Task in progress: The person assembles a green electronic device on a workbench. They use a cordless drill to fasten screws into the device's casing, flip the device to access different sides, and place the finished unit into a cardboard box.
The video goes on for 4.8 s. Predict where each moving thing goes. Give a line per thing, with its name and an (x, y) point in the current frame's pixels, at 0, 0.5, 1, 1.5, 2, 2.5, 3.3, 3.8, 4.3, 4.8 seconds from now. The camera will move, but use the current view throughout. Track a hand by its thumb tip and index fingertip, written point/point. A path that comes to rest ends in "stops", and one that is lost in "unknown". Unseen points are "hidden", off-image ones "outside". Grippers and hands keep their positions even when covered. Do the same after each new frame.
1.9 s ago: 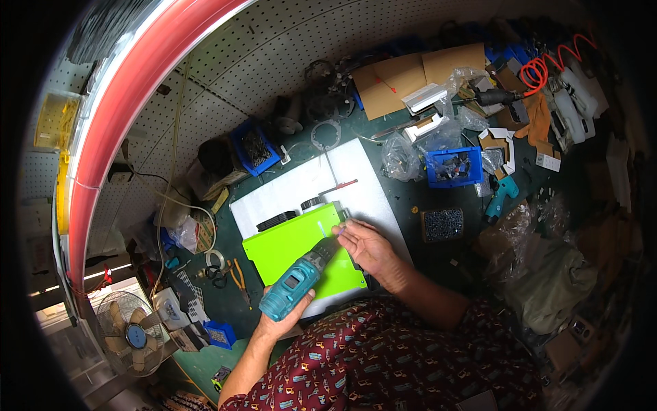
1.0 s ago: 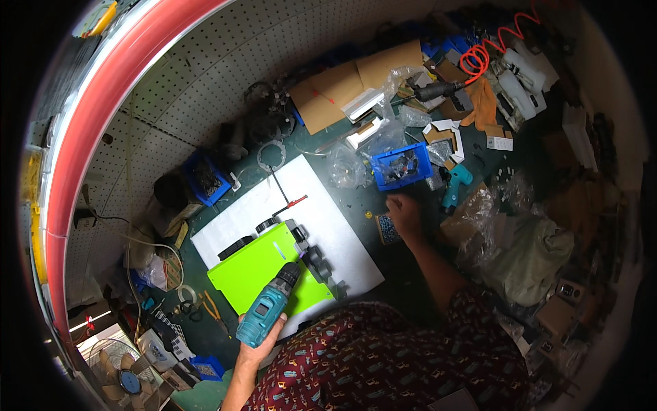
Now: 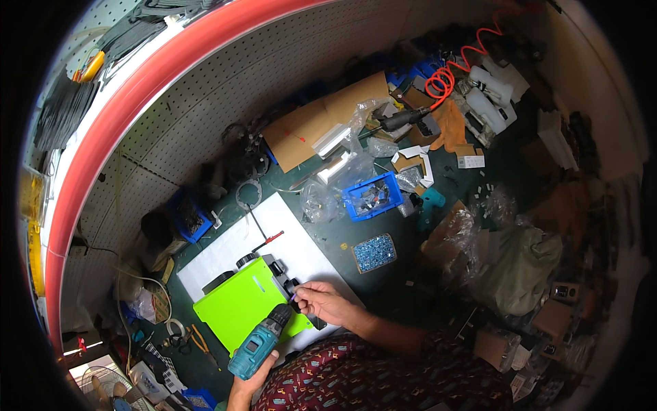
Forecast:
teal cordless drill: (258, 344) (249, 352) (238, 335) (233, 309) (231, 287) (231, 280) (232, 339) (229, 391) (211, 396) (210, 383)
left hand: (275, 353)/(270, 347) (266, 360)/(262, 356) (254, 345)/(247, 341) (245, 324)/(238, 313) (224, 307)/(226, 296) (235, 299)/(235, 286) (251, 351)/(239, 336) (244, 399)/(238, 391) (227, 404)/(220, 395) (227, 390)/(221, 380)
right hand: (302, 291)/(295, 291) (295, 294)/(290, 299) (269, 282)/(264, 283) (262, 279)/(257, 276) (283, 280)/(280, 277) (372, 258)/(373, 248) (380, 241)/(381, 240) (343, 264)/(340, 261) (229, 332)/(224, 330) (222, 333)/(219, 334)

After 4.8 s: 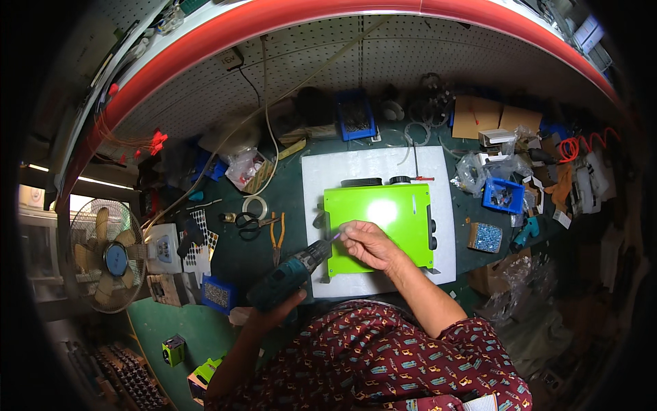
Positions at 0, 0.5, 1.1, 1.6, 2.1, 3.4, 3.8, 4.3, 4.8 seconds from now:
teal cordless drill: (285, 278) (278, 262) (278, 216) (288, 196) (288, 190) (318, 292) (332, 278) (365, 273) (367, 281)
left hand: (303, 294)/(300, 281) (292, 277)/(290, 270) (287, 236)/(287, 224) (288, 219)/(293, 209) (291, 214)/(298, 204) (321, 307)/(323, 293) (330, 296)/(329, 284) (340, 288)/(354, 274) (361, 292)/(361, 275)
right hand: (349, 230)/(343, 230) (327, 214)/(327, 216) (317, 209)/(317, 210) (317, 215)/(315, 216) (364, 231)/(356, 237) (370, 268)/(364, 268) (370, 268)/(366, 265) (347, 281)/(357, 271) (371, 276)/(379, 271)

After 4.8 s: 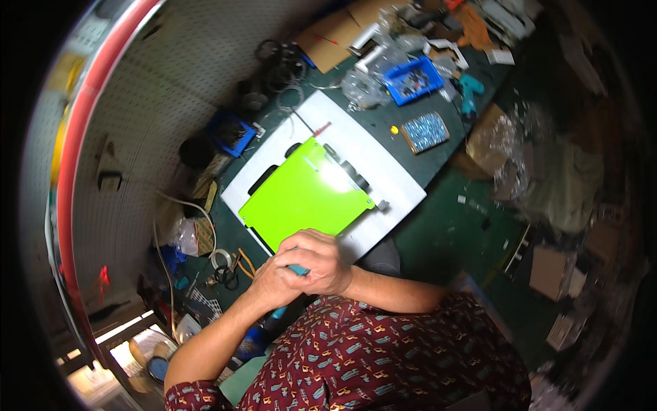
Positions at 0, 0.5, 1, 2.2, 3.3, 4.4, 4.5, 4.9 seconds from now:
teal cordless drill: (298, 268) (277, 292) (274, 295) hidden hidden hidden hidden hidden
green metal-cased device: (306, 198) (306, 198) (306, 203) (298, 228) (309, 228) (307, 235) (306, 232) (307, 223)
left hand: (312, 277)/(307, 261) (288, 301)/(269, 293) (308, 278)/(287, 272) (252, 261)/(252, 264) (251, 267)/(248, 257) (246, 275)/(245, 265) (248, 271)/(247, 261) (254, 257)/(254, 249)
right hand: (285, 265)/(282, 258) (397, 210)/(398, 187) (391, 207)/(394, 200) (322, 150)/(335, 157) (342, 133)/(338, 144) (383, 131)/(382, 131) (383, 130)/(383, 129) (345, 131)/(343, 123)

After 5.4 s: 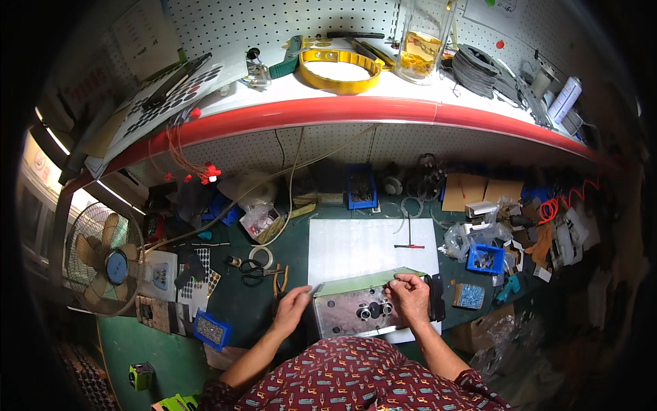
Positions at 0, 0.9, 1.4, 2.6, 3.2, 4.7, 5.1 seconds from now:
teal cordless drill: hidden (261, 313) (301, 322) (305, 324) (306, 325) (337, 324) (338, 324)
left hand: (305, 297)/(307, 291) (264, 325)/(257, 313) (313, 338)/(309, 333) (313, 340)/(309, 334) (314, 340)/(309, 336) (335, 344)/(335, 333) (335, 345)/(333, 333)
right hand: (393, 281)/(393, 278) (390, 292)/(386, 287) (376, 294)/(370, 289) (364, 303)/(353, 291) (369, 301)/(356, 283) (328, 344)/(338, 317) (330, 344)/(340, 317)

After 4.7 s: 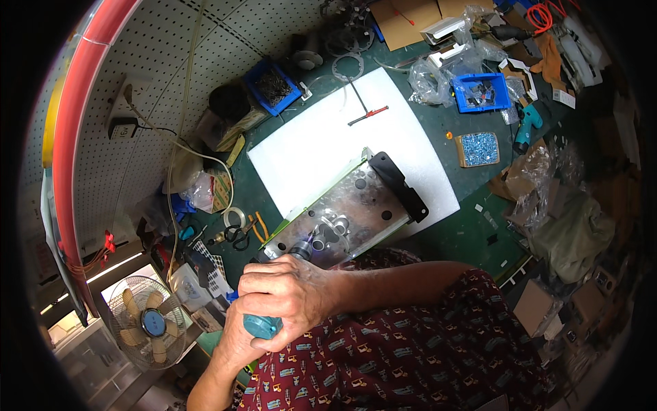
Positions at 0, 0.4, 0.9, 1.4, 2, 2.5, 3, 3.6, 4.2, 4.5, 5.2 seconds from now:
teal cordless drill: (271, 303) (272, 302) (274, 300) (235, 295) (273, 247) (279, 255) stops
green metal-cased device: (341, 216) (341, 216) (341, 216) (341, 216) (340, 226) (358, 213) (364, 207) (368, 239) (344, 255) stops
left hand: (285, 320)/(281, 306) (287, 321)/(280, 306) (287, 320)/(280, 303) (254, 308)/(243, 282) (280, 258)/(265, 248) (301, 231)/(322, 227) (309, 239)/(324, 224) (344, 264)/(331, 259) (485, 339)/(488, 336) (480, 262)/(481, 259) (447, 303)/(448, 296)
right hand: (264, 334)/(254, 307) (265, 334)/(255, 307) (268, 332)/(256, 304) (350, 207)/(354, 172) (382, 181)/(388, 171) (423, 147)/(399, 162) (418, 147)/(403, 157) (392, 92)/(390, 88) (343, 244)/(348, 248) (342, 274)/(346, 275) (337, 306)/(338, 303)

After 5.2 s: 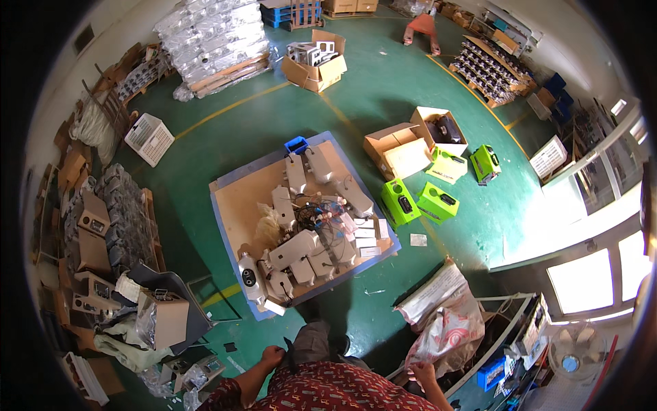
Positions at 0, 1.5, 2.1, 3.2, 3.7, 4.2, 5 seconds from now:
blue bin of black screws: (297, 146) (297, 146) (297, 145) (288, 125) (385, 183) (476, 338) outside
left hand: (285, 352)/(284, 354) (228, 178)/(226, 179) (291, 157)/(288, 154) (280, 134)/(280, 129) (367, 183)/(369, 181) (461, 330)/(464, 330) outside
right hand: (410, 366)/(408, 366) (381, 336)/(379, 337) (311, 300)/(307, 302) (323, 329)/(319, 333) (367, 368)/(364, 368) outside outside

